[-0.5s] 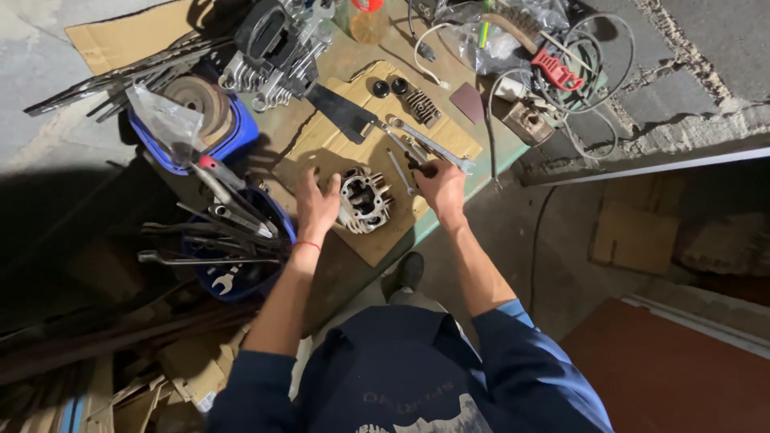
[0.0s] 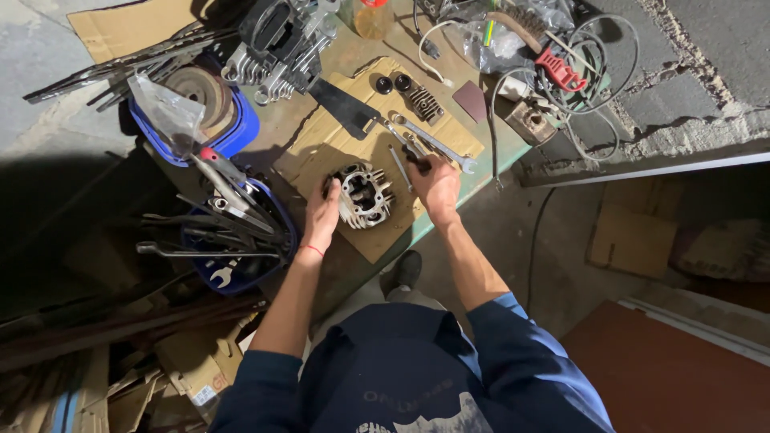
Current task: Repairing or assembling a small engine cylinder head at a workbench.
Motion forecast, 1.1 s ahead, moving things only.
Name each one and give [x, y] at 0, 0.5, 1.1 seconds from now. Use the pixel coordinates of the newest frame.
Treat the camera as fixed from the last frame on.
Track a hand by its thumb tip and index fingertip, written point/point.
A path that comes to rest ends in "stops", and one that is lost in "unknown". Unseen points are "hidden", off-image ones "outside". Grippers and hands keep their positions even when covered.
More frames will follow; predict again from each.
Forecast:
small dark rocker arm: [420, 162] [414, 184] [414, 184]
right hand: [410, 164]/[418, 162] [407, 226]/[417, 207] [403, 231]/[413, 211]

